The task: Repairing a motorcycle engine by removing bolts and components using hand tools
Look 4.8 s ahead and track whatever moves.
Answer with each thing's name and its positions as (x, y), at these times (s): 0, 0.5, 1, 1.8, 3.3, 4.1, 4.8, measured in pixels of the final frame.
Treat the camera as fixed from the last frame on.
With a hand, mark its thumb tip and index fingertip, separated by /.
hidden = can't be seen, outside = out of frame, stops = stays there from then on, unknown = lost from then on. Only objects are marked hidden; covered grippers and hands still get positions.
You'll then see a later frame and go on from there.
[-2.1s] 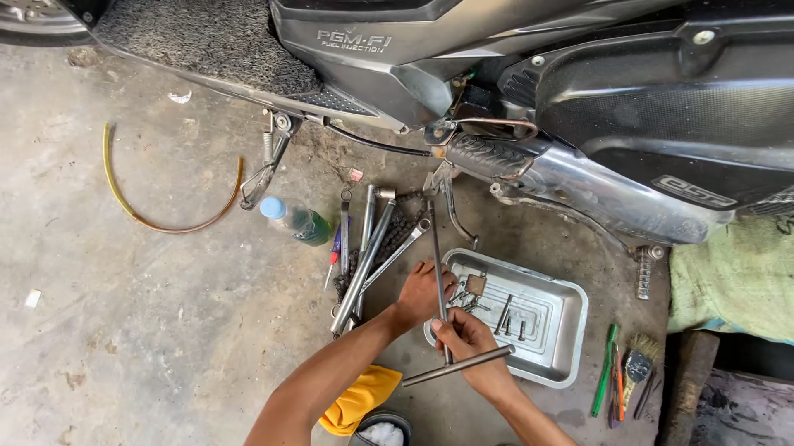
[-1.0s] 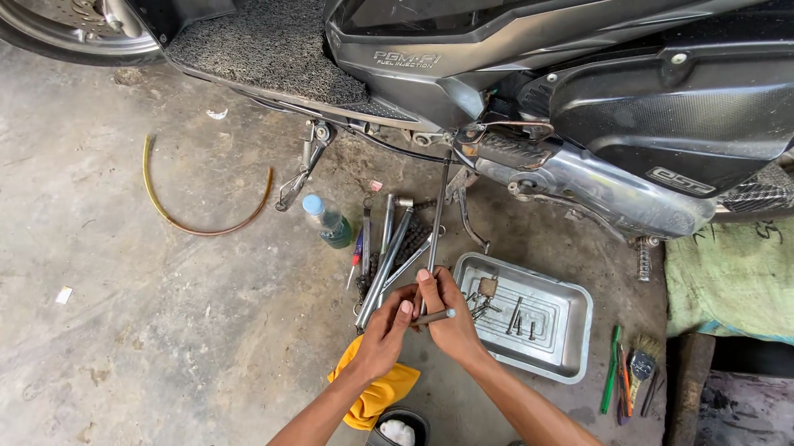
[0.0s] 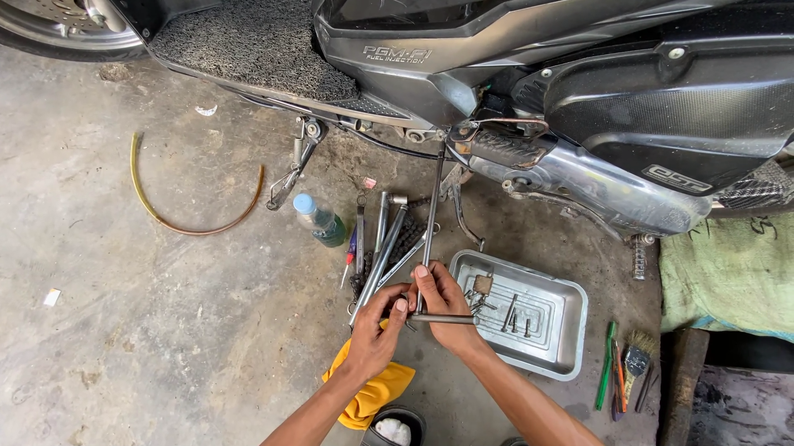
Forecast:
metal T-handle socket wrench: (431, 228) (424, 227) (414, 230) (419, 229) (422, 223) (416, 223) (415, 219)
left hand: (404, 303)/(412, 293) (402, 298)/(398, 283) (382, 291)/(394, 285) (403, 289)/(384, 319) (400, 272)/(378, 319) (390, 273)/(363, 318) (380, 289)/(367, 321)
right hand: (419, 273)/(411, 281) (411, 266)/(399, 275) (399, 266)/(389, 271) (422, 219)/(410, 214) (449, 292)/(437, 336) (429, 284)/(418, 333) (390, 280)/(386, 326)

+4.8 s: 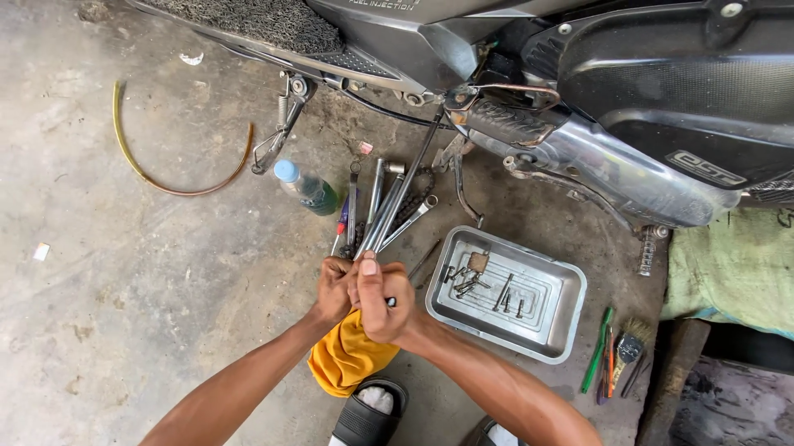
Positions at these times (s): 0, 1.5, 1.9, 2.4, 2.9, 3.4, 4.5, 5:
left hand: (366, 262)/(351, 295) (343, 268)/(377, 265) (345, 284)/(358, 273) (380, 298)/(367, 283) (357, 291)/(361, 287) (386, 303)/(341, 263) (360, 290)/(348, 261) (288, 281)/(281, 251)
right hand: (366, 261)/(361, 308) (389, 239)/(376, 228) (389, 243)/(376, 237) (386, 239)/(376, 235) (396, 228)/(382, 227) (404, 222)/(388, 219) (405, 222)/(387, 211) (401, 224)/(390, 212)

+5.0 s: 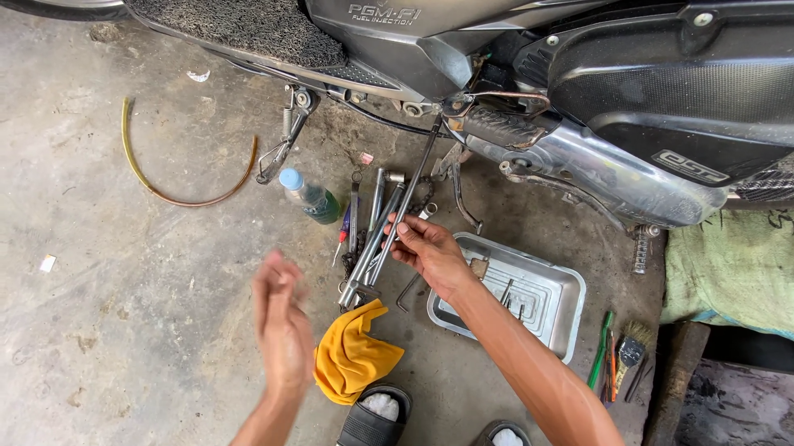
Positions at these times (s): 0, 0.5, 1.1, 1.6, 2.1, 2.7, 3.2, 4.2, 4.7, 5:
left hand: (292, 285)/(286, 257) (391, 267)/(374, 257) (394, 254)/(392, 258) (402, 258)/(393, 257) (399, 253)/(394, 256) (403, 250)/(397, 254) (402, 246)/(393, 251) (400, 245)/(398, 248) (394, 245)/(394, 246) (391, 240)/(393, 243)
right hand: (402, 230)/(390, 219) (398, 222)/(393, 220) (400, 216)/(389, 208) (397, 218)/(394, 213) (406, 210)/(395, 202) (401, 209)/(400, 212) (400, 208)/(392, 201) (402, 203)/(397, 202) (400, 199)/(394, 199) (400, 204)/(395, 194)

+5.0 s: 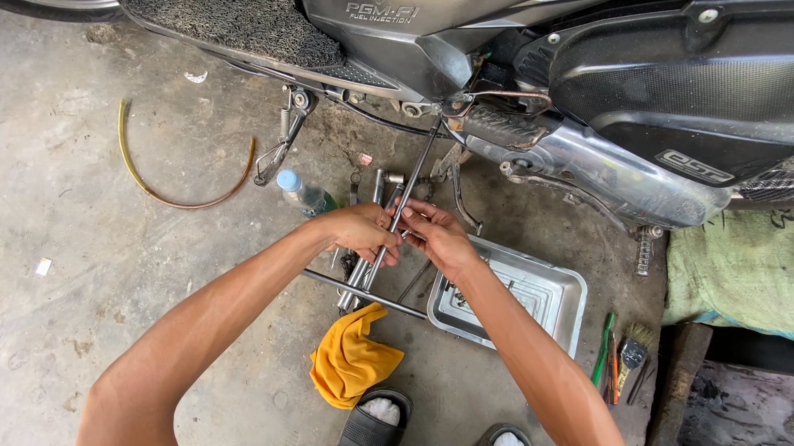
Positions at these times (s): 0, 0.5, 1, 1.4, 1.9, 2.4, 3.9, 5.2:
left hand: (393, 245)/(395, 248) (403, 246)/(400, 247) (400, 242)/(385, 242) (403, 237)/(401, 245) (406, 258)/(402, 251) (398, 243)/(393, 241) (403, 249)/(399, 247) (393, 253)/(394, 251)

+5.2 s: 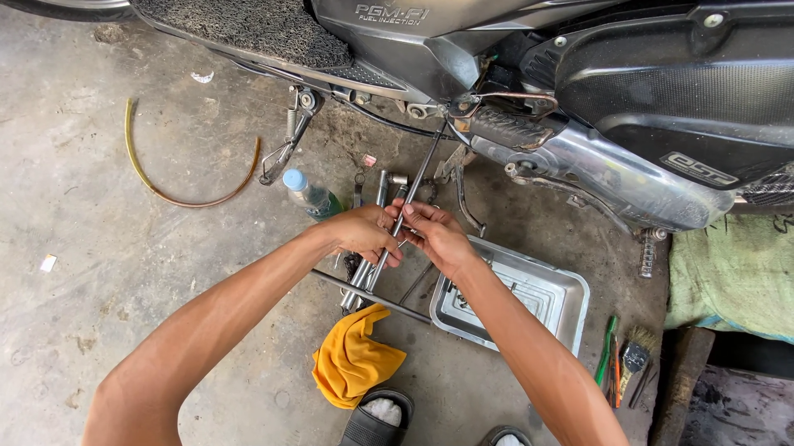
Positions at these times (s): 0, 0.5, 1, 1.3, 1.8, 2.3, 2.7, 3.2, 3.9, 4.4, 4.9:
right hand: (403, 205)/(395, 201) (406, 200)/(399, 204) (402, 201)/(399, 206) (398, 203)/(407, 213) (403, 207)/(397, 205) (397, 204)/(395, 213) (406, 203)/(395, 200) (402, 204)/(406, 203) (398, 202)/(393, 201) (398, 201)/(405, 211) (401, 198)/(399, 204)

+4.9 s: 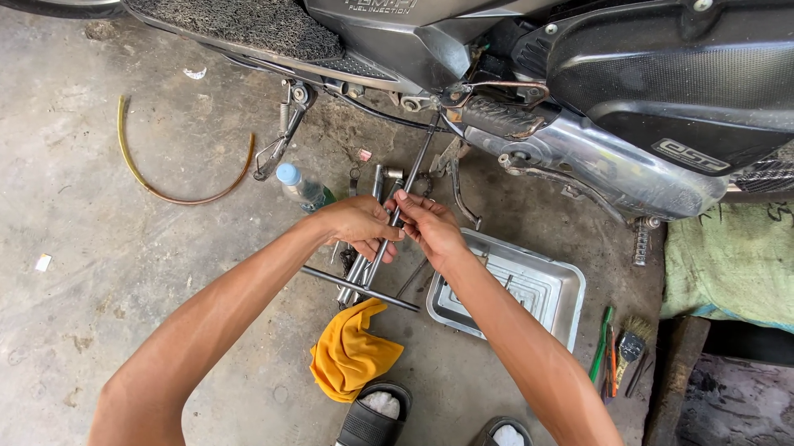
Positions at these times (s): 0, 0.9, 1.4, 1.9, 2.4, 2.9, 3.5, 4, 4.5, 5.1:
left hand: (399, 238)/(390, 244) (395, 234)/(388, 239) (398, 233)/(384, 225) (393, 223)/(393, 224) (403, 213)/(392, 206) (408, 206)/(399, 196) (407, 207)/(400, 202) (407, 204)/(408, 209) (413, 216)/(398, 209) (390, 200)/(401, 190)
right hand: (396, 190)/(395, 197) (399, 205)/(392, 197) (396, 202)/(397, 206) (400, 225)/(374, 245) (367, 257)/(361, 261) (371, 253)/(365, 254) (369, 250)/(366, 255) (376, 250)/(363, 245) (379, 249)/(381, 257) (377, 252)/(372, 249)

